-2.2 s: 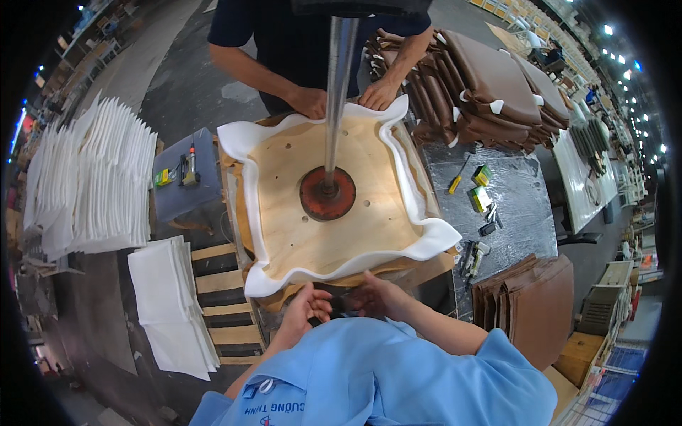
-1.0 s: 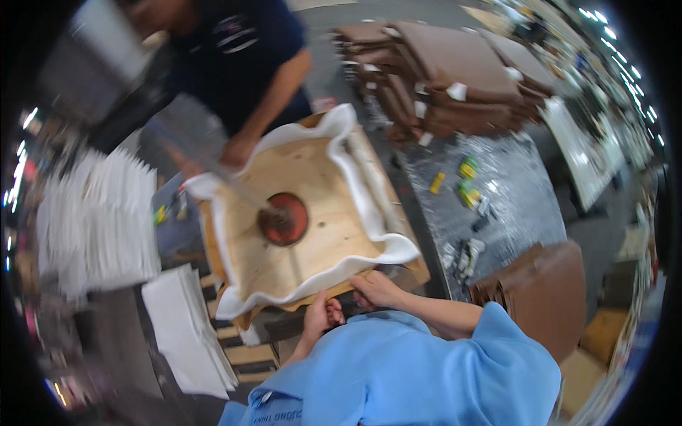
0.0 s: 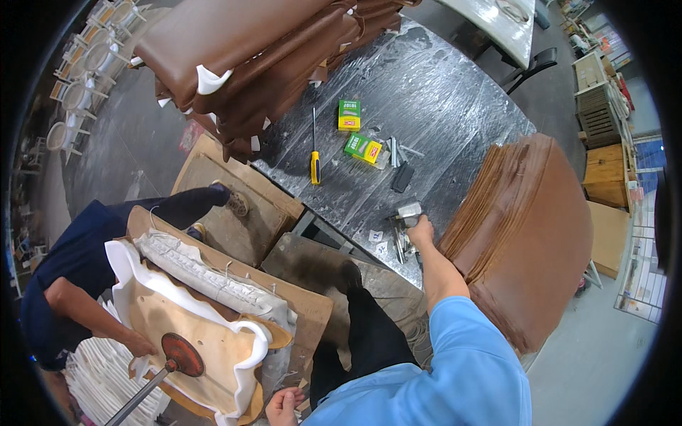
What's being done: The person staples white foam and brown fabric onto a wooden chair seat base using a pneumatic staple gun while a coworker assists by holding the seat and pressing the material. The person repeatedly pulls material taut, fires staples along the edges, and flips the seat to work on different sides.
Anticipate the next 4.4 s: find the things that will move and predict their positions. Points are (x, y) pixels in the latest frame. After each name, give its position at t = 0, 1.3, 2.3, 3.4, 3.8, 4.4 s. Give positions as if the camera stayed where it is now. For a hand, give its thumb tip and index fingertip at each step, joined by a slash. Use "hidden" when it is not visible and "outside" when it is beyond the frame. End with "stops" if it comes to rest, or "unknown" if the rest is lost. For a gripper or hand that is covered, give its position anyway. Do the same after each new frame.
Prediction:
grey pneumatic staple gun: (406, 222) (285, 370) (307, 384) (279, 345) (255, 336) (254, 332)
left hand: (288, 390)/(296, 386) (270, 395)/(294, 381) (289, 407)/(275, 385) (252, 342)/(251, 345) (246, 336)/(249, 339) (246, 335)/(248, 332)
right hand: (408, 230)/(418, 219) (272, 361)/(268, 353) (302, 396)/(294, 366) (273, 364)/(274, 344) (252, 356)/(258, 340) (252, 354)/(259, 335)

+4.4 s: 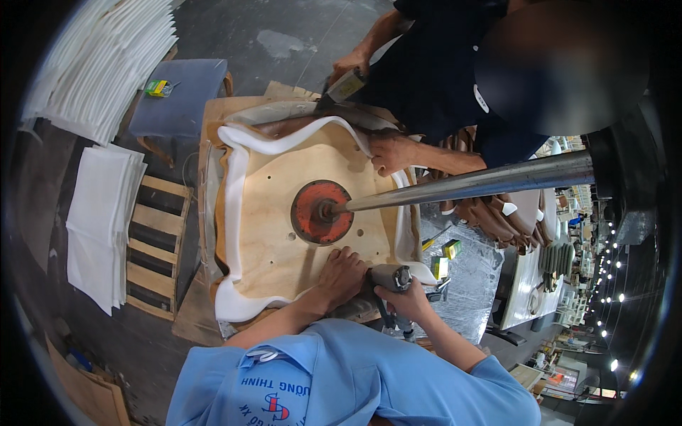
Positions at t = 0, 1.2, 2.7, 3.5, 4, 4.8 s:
grey pneumatic staple gun: (390, 281) (381, 294) (339, 301) (361, 322) (392, 302) (385, 280)
left hand: (364, 272)/(362, 270) (303, 304)/(301, 291) (315, 283)/(307, 282) (330, 277)/(322, 272) (364, 280)/(355, 270) (361, 273)/(358, 268)
right hand: (376, 290)/(382, 284) (364, 300)/(376, 286) (321, 304)/(326, 301) (341, 316)/(346, 312) (375, 302)/(381, 295) (370, 286)/(376, 278)

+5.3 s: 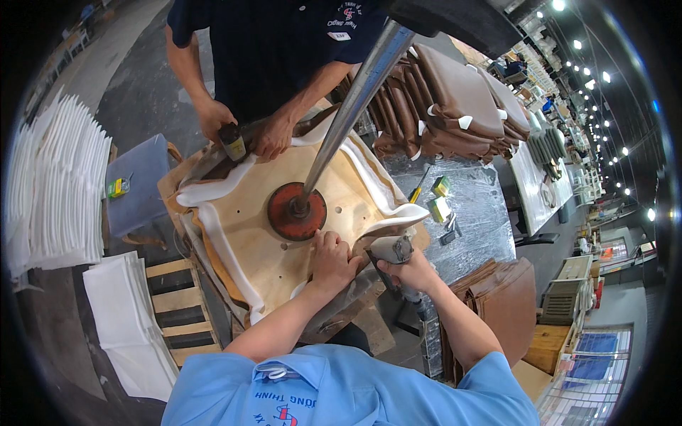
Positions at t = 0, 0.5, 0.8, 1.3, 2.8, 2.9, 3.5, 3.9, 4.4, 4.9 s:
grey pneumatic staple gun: (390, 252) (385, 248) (377, 246) (382, 251) (375, 254) (377, 253) (370, 257) (376, 260) (369, 263) (369, 263)
left hand: (361, 260)/(347, 258) (356, 252)/(352, 249) (357, 252)/(350, 248) (353, 254)/(349, 251) (349, 260)/(346, 256) (346, 265)/(344, 262) (345, 259)/(342, 257) (342, 265)/(338, 263) (340, 263)/(338, 263) (337, 265)/(333, 266)
right hand: (378, 263)/(378, 255) (375, 260)/(379, 258) (367, 259)/(372, 250) (371, 265)/(374, 259) (364, 267)/(369, 261) (366, 267)/(370, 261) (361, 270)/(365, 263) (364, 272)/(367, 263) (358, 276)/(361, 265) (357, 275)/(360, 266)

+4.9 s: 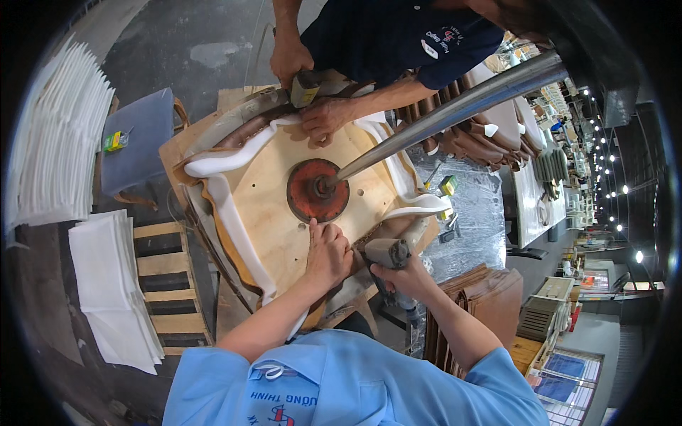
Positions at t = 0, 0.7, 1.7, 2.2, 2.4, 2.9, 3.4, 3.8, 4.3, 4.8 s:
grey pneumatic staple gun: (386, 256) (379, 258) (376, 261) (377, 264) (373, 264) (376, 268) (367, 282) (375, 276) (376, 330) (361, 320)
wooden chair seat with white foam and brown cover: (317, 193) (317, 196) (318, 196) (318, 194) (318, 195) (318, 197) (313, 191) (315, 206) (322, 205) (319, 192)
left hand: (349, 251)/(345, 252) (349, 252)/(347, 248) (345, 254)/(344, 251) (342, 253)/(341, 251) (343, 254)/(342, 252) (281, 244)/(285, 239) (243, 291)/(237, 279) (239, 295)/(239, 276) (303, 303)/(311, 287) (342, 288)/(332, 278)
right hand: (372, 266)/(375, 257) (365, 268)/(370, 259) (361, 272)/(364, 259) (361, 275)/(366, 268) (357, 275)/(363, 267) (359, 277)/(365, 276) (354, 292)/(361, 270) (363, 282)/(377, 256) (360, 341)/(368, 324) (346, 326)/(358, 307)

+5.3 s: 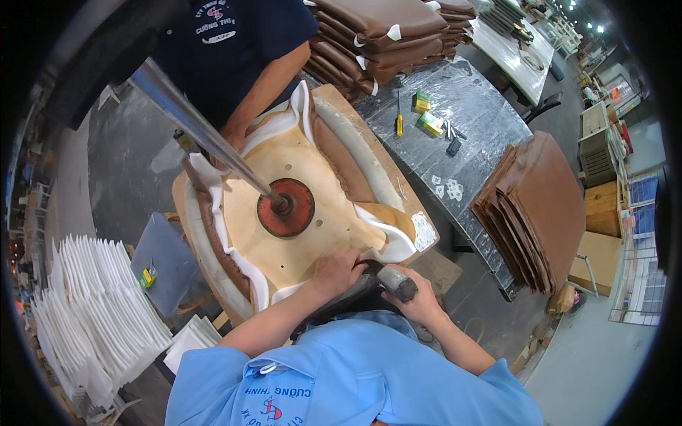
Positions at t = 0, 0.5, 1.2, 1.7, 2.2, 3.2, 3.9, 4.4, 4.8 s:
grey pneumatic staple gun: (395, 285) (397, 285) (385, 259) (375, 254) (386, 262) (379, 265) (340, 281) (334, 280) (385, 282)
left hand: (365, 265)/(358, 261) (362, 269)/(357, 265) (359, 259)/(352, 259) (358, 257)/(353, 259) (343, 250)/(341, 251) (314, 287)/(306, 289) (316, 281)/(310, 285) (317, 281)/(311, 284) (341, 268)/(333, 257)
right hand: (384, 294)/(389, 266) (384, 296)/(388, 269) (373, 273)/(378, 264) (362, 266)/(369, 256) (372, 274)/(376, 255) (370, 275)/(379, 245) (324, 291)/(333, 292) (318, 289)/(328, 292) (365, 290)/(376, 276)

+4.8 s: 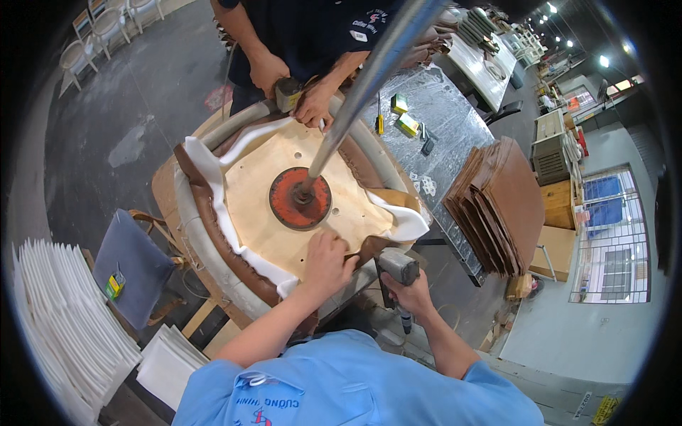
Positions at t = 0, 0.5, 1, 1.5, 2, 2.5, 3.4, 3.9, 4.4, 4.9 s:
grey pneumatic staple gun: (396, 269) (396, 264) (390, 243) (389, 241) (384, 235) (387, 241) (382, 245) (385, 241) (378, 243) (378, 247)
left hand: (354, 259)/(346, 249) (365, 251)/(359, 243) (365, 243)/(360, 240) (365, 242)/(360, 238) (362, 248)/(355, 240) (363, 243)/(358, 240) (358, 248)/(354, 245) (353, 251)/(348, 247) (355, 249)/(350, 244) (347, 248)/(343, 243)
right hand: (380, 278)/(386, 264) (382, 272)/(386, 268) (380, 254)/(386, 252) (378, 252)/(384, 248) (374, 246)/(382, 241) (375, 253)/(381, 251) (372, 257)/(377, 254) (370, 252)/(376, 249) (365, 255)/(369, 249) (364, 259)/(368, 255)

